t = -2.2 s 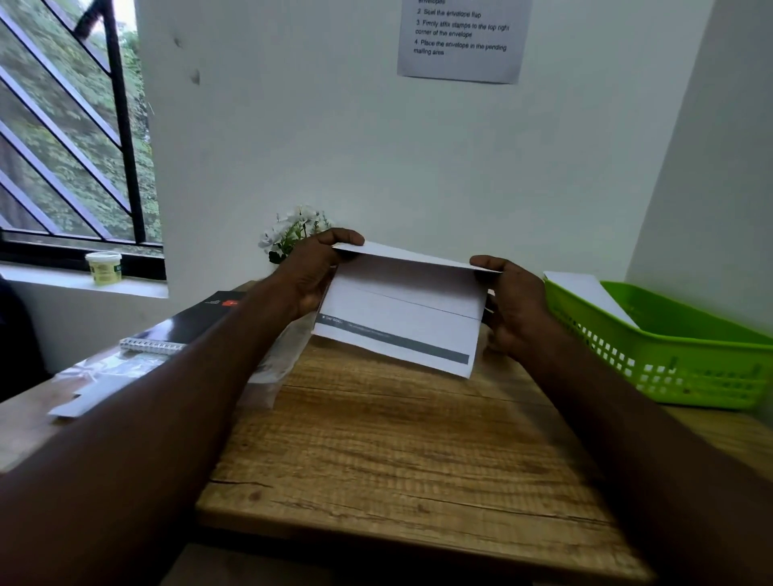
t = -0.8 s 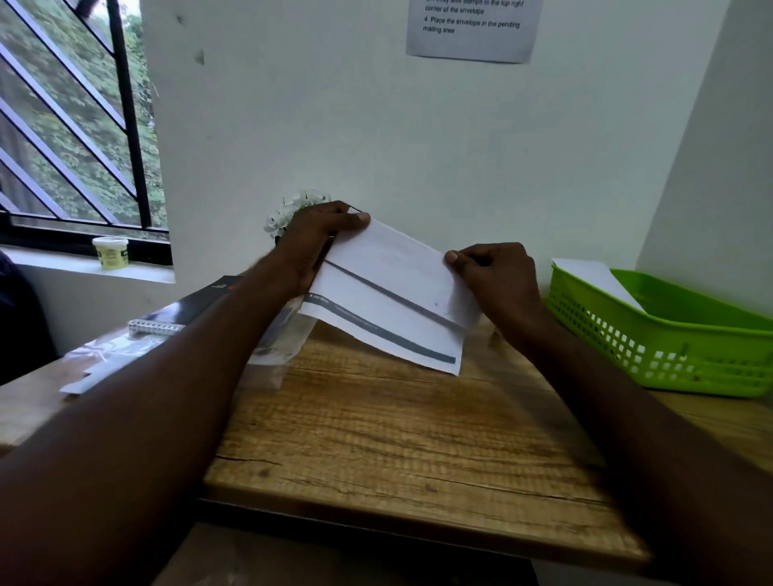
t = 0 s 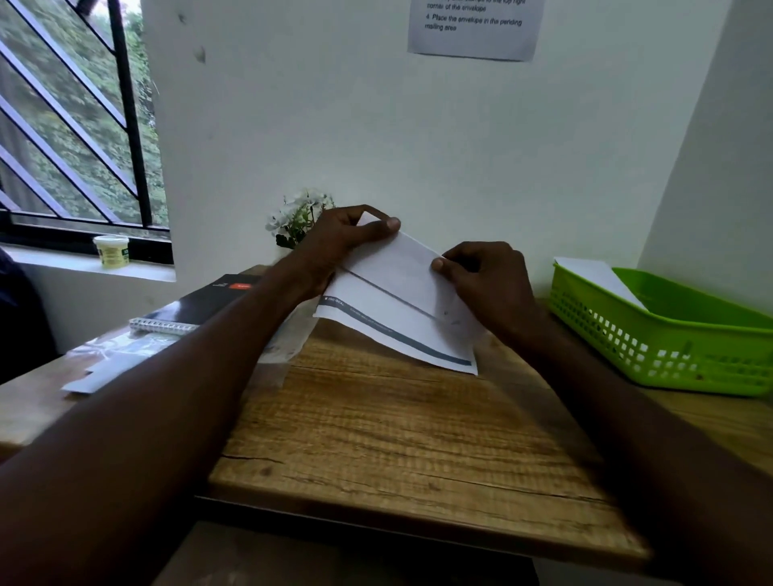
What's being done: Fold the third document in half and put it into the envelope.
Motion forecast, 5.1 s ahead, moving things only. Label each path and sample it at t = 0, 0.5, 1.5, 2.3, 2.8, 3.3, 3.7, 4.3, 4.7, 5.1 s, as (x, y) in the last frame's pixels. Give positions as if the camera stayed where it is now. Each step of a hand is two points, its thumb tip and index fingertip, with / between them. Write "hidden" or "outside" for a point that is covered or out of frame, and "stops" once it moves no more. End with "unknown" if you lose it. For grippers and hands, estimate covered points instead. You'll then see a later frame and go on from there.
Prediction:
white printed paper document: (396, 296) (404, 289) (420, 268) (434, 241) (415, 268) (427, 278) (383, 257) (409, 346) (419, 346) (437, 344)
left hand: (395, 229)/(391, 230) (358, 199)/(362, 215) (367, 219)/(366, 223) (366, 241)/(372, 224) (364, 219)/(367, 211) (389, 219)/(385, 219) (332, 221)/(330, 218) (381, 315)/(369, 304) (401, 335)/(388, 314) (416, 337)/(404, 300)
right hand: (438, 258)/(436, 262) (455, 256)/(450, 259) (470, 260)/(474, 248) (490, 263)/(486, 247) (505, 247)/(481, 230) (442, 248)/(432, 255) (470, 248)/(467, 256) (399, 320)/(391, 312) (412, 326)/(407, 310) (416, 326)/(418, 309)

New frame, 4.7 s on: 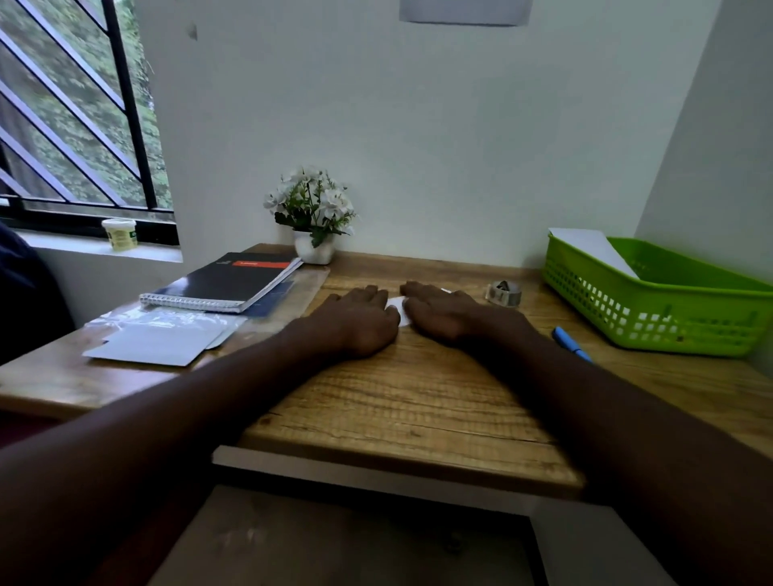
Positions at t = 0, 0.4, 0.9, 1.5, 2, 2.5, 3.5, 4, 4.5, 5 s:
white printed paper document: (400, 309) (411, 306) (390, 316) (369, 327) (407, 281) (369, 295) (369, 295) (369, 295) (369, 295) (402, 290)
long white envelope: (155, 344) (155, 344) (155, 344) (155, 344) (155, 344) (155, 344) (66, 338) (56, 316) (329, 263) (357, 311)
left hand: (395, 306)/(383, 288) (408, 307)/(397, 273) (394, 325)/(376, 292) (390, 329)/(368, 318) (386, 320)/(389, 303) (169, 270)/(184, 281) (136, 247)/(170, 283) (145, 258)/(153, 304) (356, 174)/(404, 246) (367, 236)/(376, 242)
right hand: (406, 298)/(402, 283) (410, 298)/(413, 282) (399, 294)/(395, 278) (370, 301)/(388, 306) (399, 298)/(412, 284) (384, 287)/(379, 288) (130, 350)/(137, 353) (155, 294)/(134, 286) (401, 162)/(396, 154) (409, 275)/(422, 280)

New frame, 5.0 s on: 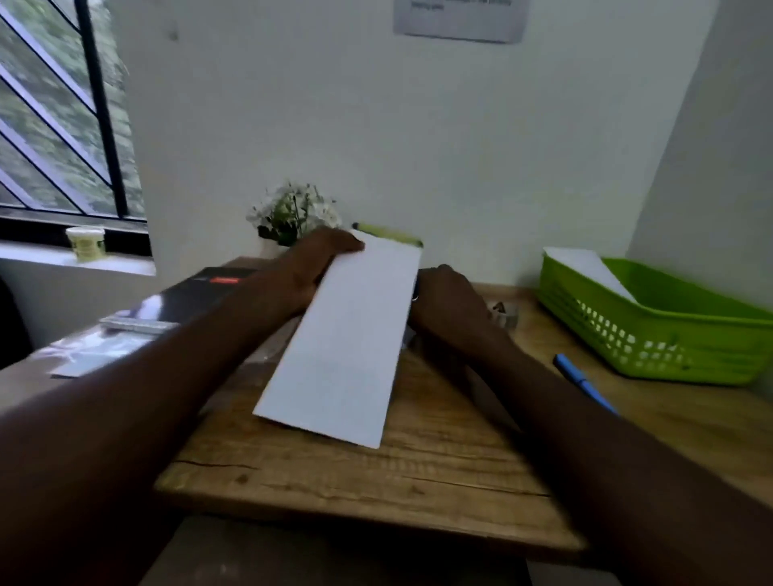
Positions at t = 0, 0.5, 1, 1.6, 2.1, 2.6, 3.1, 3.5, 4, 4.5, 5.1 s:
white printed paper document: (399, 315) (416, 308) (425, 321) (436, 326) (451, 226) (436, 242) (438, 234) (436, 228) (434, 229) (404, 241) (426, 242)
long white envelope: (350, 338) (348, 378) (357, 379) (357, 375) (359, 386) (359, 398) (357, 392) (356, 393) (354, 393) (353, 388) (347, 393)
left hand: (360, 256)/(370, 263) (360, 275)/(354, 280) (355, 273)/(352, 289) (352, 264)/(350, 285) (369, 264)/(355, 290) (406, 302)/(403, 302) (404, 303)/(402, 303) (403, 303)/(402, 303) stops
right hand: (403, 296)/(417, 302) (398, 321)/(429, 318) (412, 322)/(429, 307) (411, 326)/(438, 300) (460, 233)/(458, 219) (440, 264)/(439, 242) (445, 258)/(442, 236) (447, 260)/(440, 236) (445, 259)/(438, 235) (418, 253)/(411, 239) (423, 258)/(428, 263)

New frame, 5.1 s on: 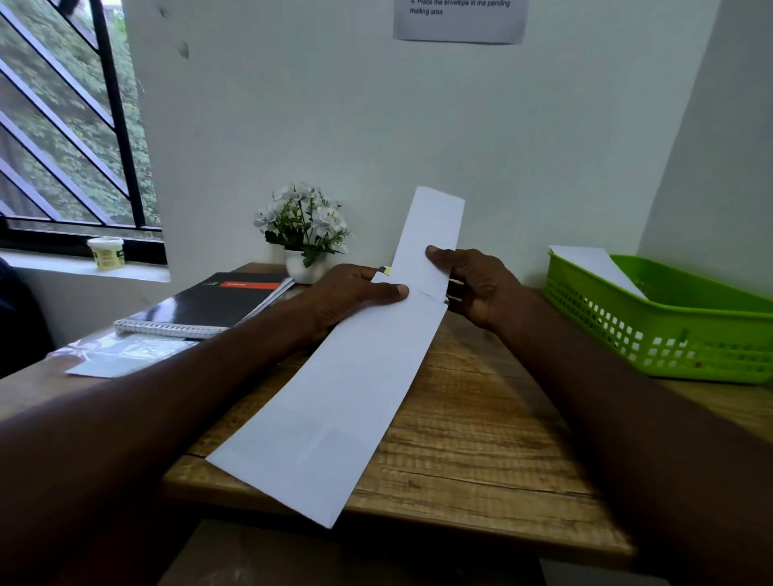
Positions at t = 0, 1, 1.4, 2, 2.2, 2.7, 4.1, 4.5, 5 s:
white printed paper document: (426, 240) (418, 250) (416, 253) (413, 263) (412, 267) (407, 271) (410, 279) (409, 282) (401, 280)
right hand: (423, 256)/(430, 261) (426, 259)/(427, 262) (427, 261)/(427, 264) (426, 261)/(427, 267) (430, 261)/(433, 266) (428, 269)/(431, 271) (421, 277)/(423, 281) (412, 278)/(410, 283) (410, 290)/(401, 282)

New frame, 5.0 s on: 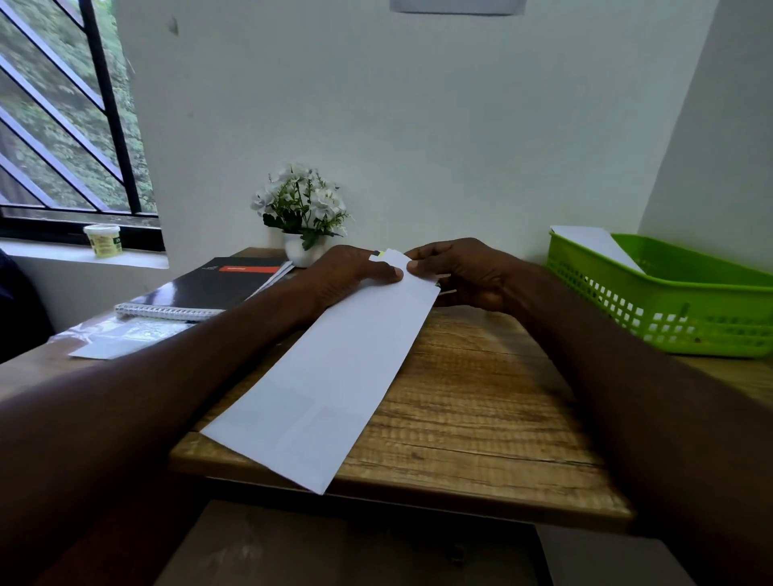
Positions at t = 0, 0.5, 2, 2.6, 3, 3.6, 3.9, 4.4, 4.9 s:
long white envelope: (338, 367) (354, 361) (349, 345) (349, 346) (346, 347) (344, 348) (345, 349) stops
left hand: (397, 276)/(395, 280) (394, 274)/(397, 282) (374, 249)/(370, 261) (371, 249)/(369, 261) (372, 249)/(371, 262) (376, 249)/(375, 262) (384, 246)/(379, 270) stops
right hand: (411, 271)/(402, 263) (419, 267)/(411, 262) (413, 255)/(404, 257) (410, 246)/(406, 255) (409, 254)/(408, 259) (412, 236)/(406, 263) (414, 229)/(410, 267) (410, 233)/(406, 269) (403, 237)/(407, 268)

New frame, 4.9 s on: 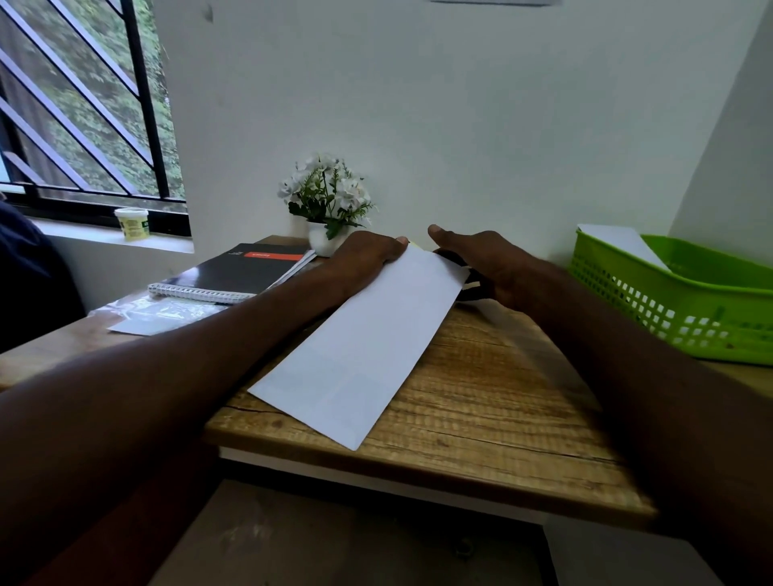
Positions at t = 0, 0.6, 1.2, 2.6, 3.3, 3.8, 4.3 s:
long white envelope: (371, 340) (370, 345) (365, 345) (379, 347) (395, 343) (394, 342) (406, 336)
left hand: (407, 242)/(403, 261) (411, 244)/(401, 266) (408, 245)/(396, 268) (406, 240)/(397, 253) (384, 229)/(388, 245) (406, 237)/(398, 246) (402, 230)/(396, 237)
right hand: (428, 230)/(431, 261) (424, 231)/(429, 261) (426, 231)/(427, 264) (422, 258)/(419, 243) (418, 249)/(420, 233) (417, 247)/(417, 233) (420, 219)/(422, 243)

